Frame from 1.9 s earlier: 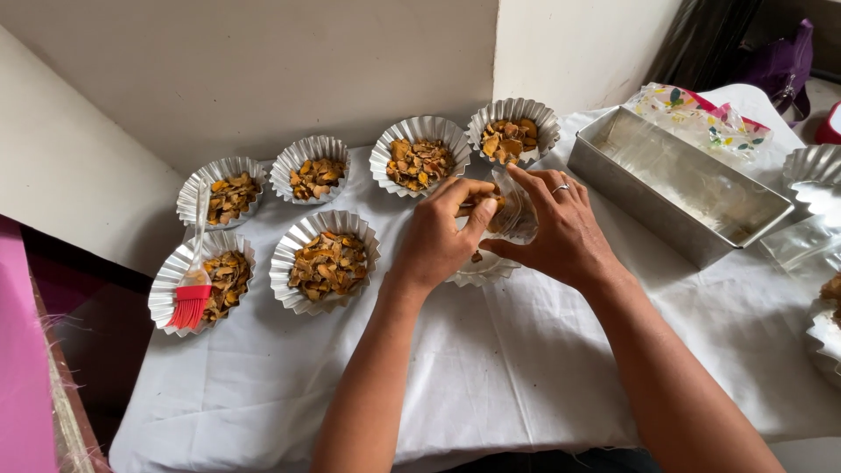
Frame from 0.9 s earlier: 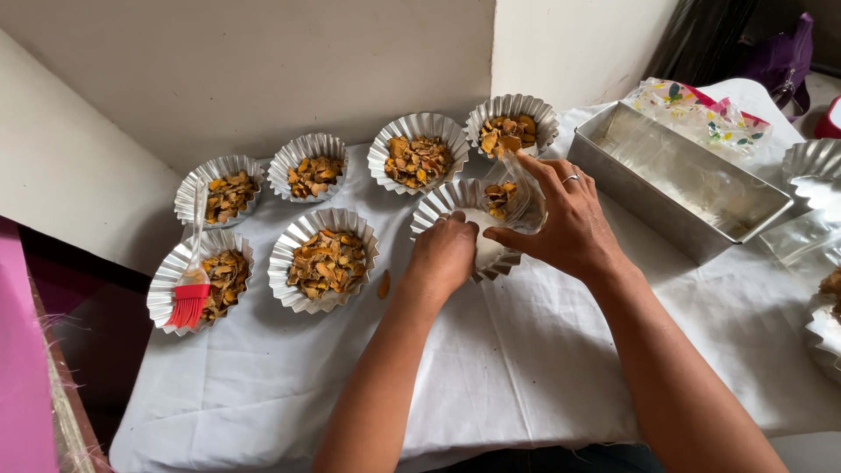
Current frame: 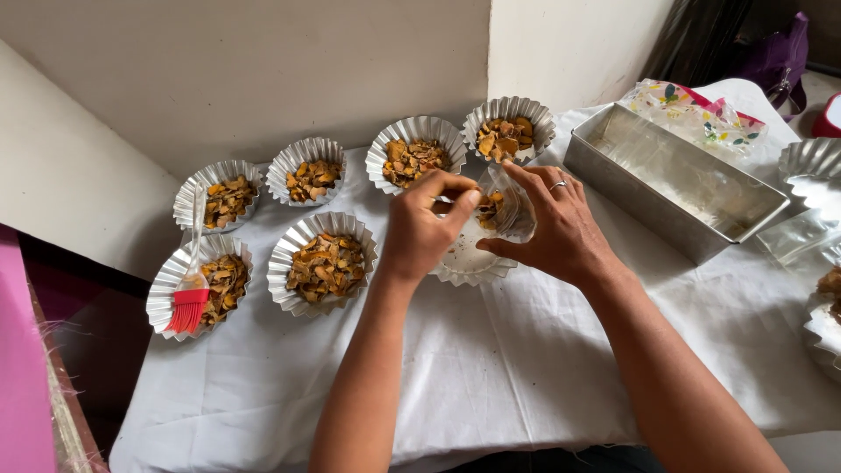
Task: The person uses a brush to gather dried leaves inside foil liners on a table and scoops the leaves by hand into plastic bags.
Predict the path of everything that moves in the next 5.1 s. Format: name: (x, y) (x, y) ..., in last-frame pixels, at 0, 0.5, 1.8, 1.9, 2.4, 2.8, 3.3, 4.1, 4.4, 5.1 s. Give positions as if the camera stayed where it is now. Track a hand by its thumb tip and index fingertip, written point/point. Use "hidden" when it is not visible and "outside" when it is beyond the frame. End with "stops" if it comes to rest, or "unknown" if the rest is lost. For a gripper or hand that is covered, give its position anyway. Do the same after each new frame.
left hand: (475, 192)/(475, 188) (462, 191)/(466, 177) (458, 250)/(457, 258) (456, 250)/(457, 258) (465, 240)/(461, 244) (462, 245)/(467, 255) (459, 215)/(458, 224) (447, 250)/(453, 247) (454, 244)/(457, 246) (460, 246)/(451, 246)

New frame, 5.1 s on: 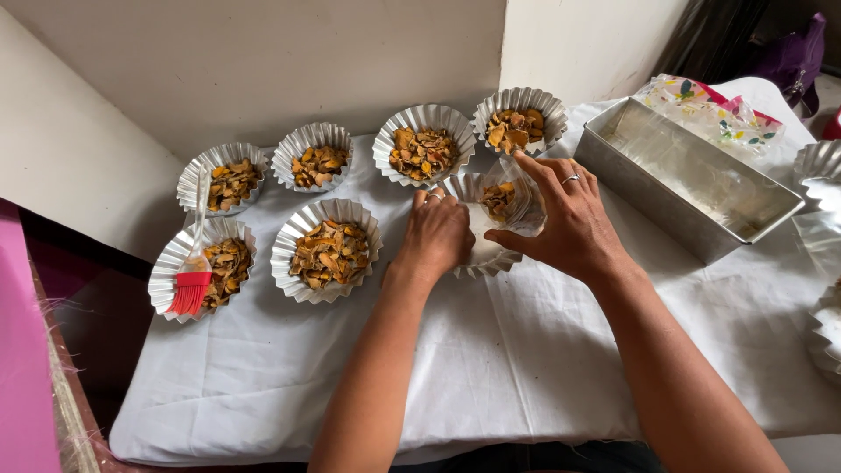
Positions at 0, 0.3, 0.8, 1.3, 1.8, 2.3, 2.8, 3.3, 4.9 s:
clear plastic bag of dried leaves: (509, 197) (505, 199) (520, 203) (499, 149) (504, 155) (513, 196) (509, 208) (505, 230) (565, 279)
left hand: (465, 236)/(457, 236) (478, 188)/(474, 193) (523, 217)/(515, 205) (461, 167)/(464, 141) (462, 168)/(467, 147) (495, 210)/(502, 198) (510, 224)/(511, 223) (494, 211)/(484, 167) (527, 241)/(467, 245)
right hand: (494, 241)/(517, 152) (489, 240)/(510, 155) (501, 225)/(520, 156) (559, 161)/(560, 147) (562, 163)/(557, 167) (487, 244)/(558, 131) (486, 249)/(524, 147) (523, 183)/(514, 202) (587, 244)/(584, 231)

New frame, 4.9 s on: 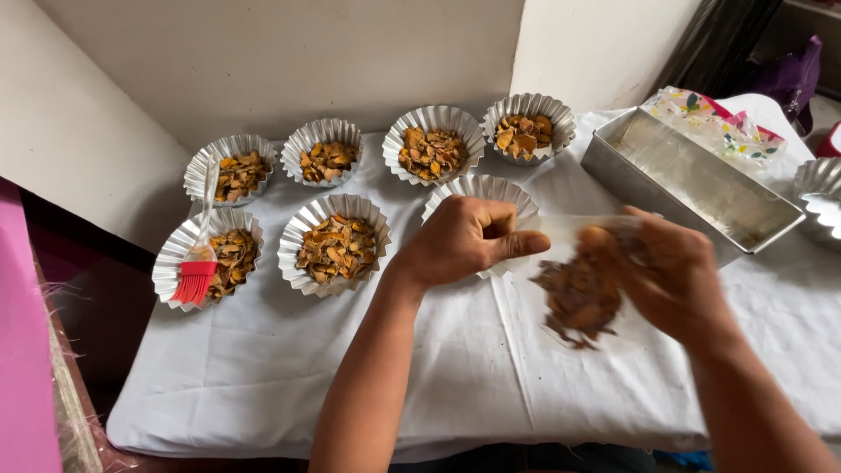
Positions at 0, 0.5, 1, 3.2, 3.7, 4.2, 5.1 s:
clear plastic bag of dried leaves: (578, 282) (699, 326) (837, 375) (837, 375) (837, 375) (837, 375) hidden
small fluted foil liner: (821, 197) (821, 197) (821, 197) (821, 197) (776, 169) (750, 153) (507, 204)
left hand: (542, 244)/(482, 246) (410, 273)/(399, 288) (393, 300)/(384, 293) (469, 364)/(461, 333) (416, 352)/(408, 326) (388, 332)/(378, 307) (366, 299)/(373, 285)

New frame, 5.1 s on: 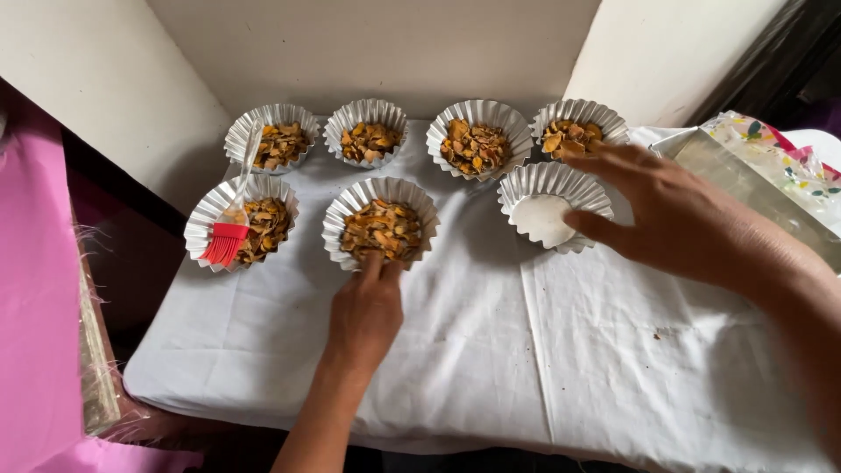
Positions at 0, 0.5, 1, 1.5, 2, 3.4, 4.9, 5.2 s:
small fluted foil liner: (553, 206) (549, 201) (553, 201) (554, 203) (559, 211) (590, 206) stops
fluted foil liner of dried leaves: (380, 225) (407, 225) (410, 218) (419, 216) (447, 229) (481, 237) stops
red silicone brush with clear handle: (239, 200) (239, 200) (239, 200) (239, 200) (239, 200) (131, 123) (432, 202) (414, 183)
left hand: (388, 284)/(397, 271) (408, 231)/(409, 220) (400, 226)/(387, 214) (408, 199)/(395, 184) (391, 206)/(392, 197) (186, 139)/(159, 137) (479, 196)/(467, 193) (447, 184)/(442, 180)
right hand: (566, 220)/(557, 152) (529, 210)/(524, 191) (533, 218)/(539, 199) (516, 243)/(521, 228) (521, 247)/(531, 239) (496, 228)/(507, 220) (553, 202)/(552, 206) (606, 204)/(608, 204)

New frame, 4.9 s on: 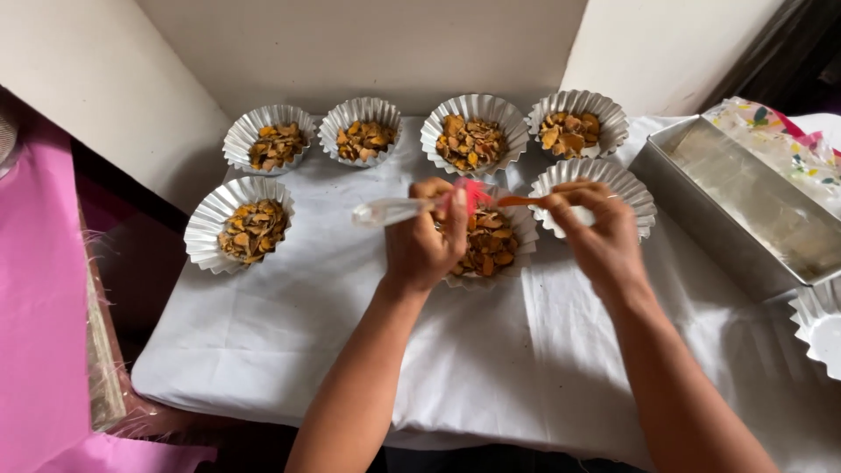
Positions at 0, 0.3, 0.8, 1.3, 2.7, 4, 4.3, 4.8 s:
red silicone brush with clear handle: (424, 205) (403, 187) (406, 184) (420, 201) (389, 201) (416, 245) (409, 225) (417, 205)
left hand: (469, 198)/(458, 194) (436, 186)/(432, 182) (445, 187)/(433, 178) (462, 201)/(457, 199) (433, 189)/(429, 195) (479, 226)/(467, 218) (454, 205)/(449, 203) (455, 198)/(450, 214)
right hand: (546, 201)/(545, 205) (604, 201)/(607, 201) (507, 245)/(512, 239) (559, 207)/(567, 207) (545, 198)/(552, 191) (509, 215)/(507, 216) (509, 208)/(510, 211) (584, 201)/(586, 216)

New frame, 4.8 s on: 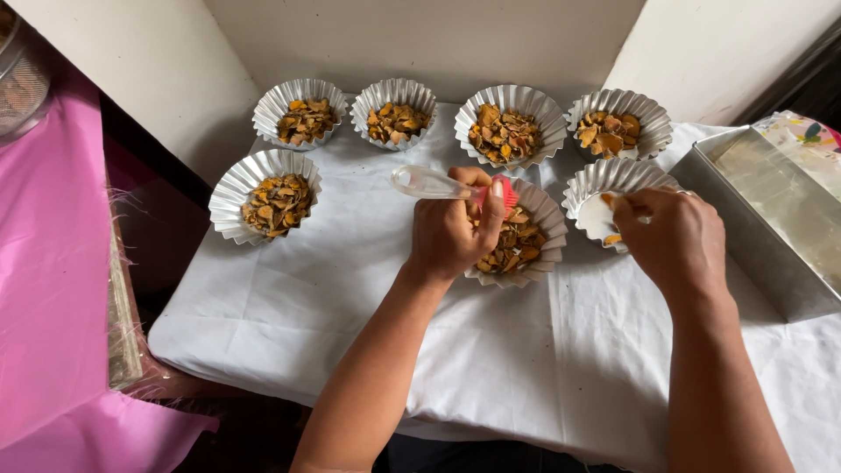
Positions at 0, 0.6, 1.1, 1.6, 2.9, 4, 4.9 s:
red silicone brush with clear handle: (456, 189) (453, 186) (487, 204) (451, 184) (451, 197) (433, 192) (430, 174)
left hand: (497, 185)/(487, 201) (497, 186)/(487, 188) (519, 208)/(512, 209) (493, 185)/(485, 188) (495, 188)/(485, 194) (490, 184)/(478, 184) (471, 173)/(465, 178)
right hand: (621, 202)/(620, 218) (534, 241)/(538, 237) (551, 197)/(550, 196) (556, 224)/(560, 216) (584, 193)/(587, 181) (525, 217)/(526, 212) (513, 237)/(516, 215)

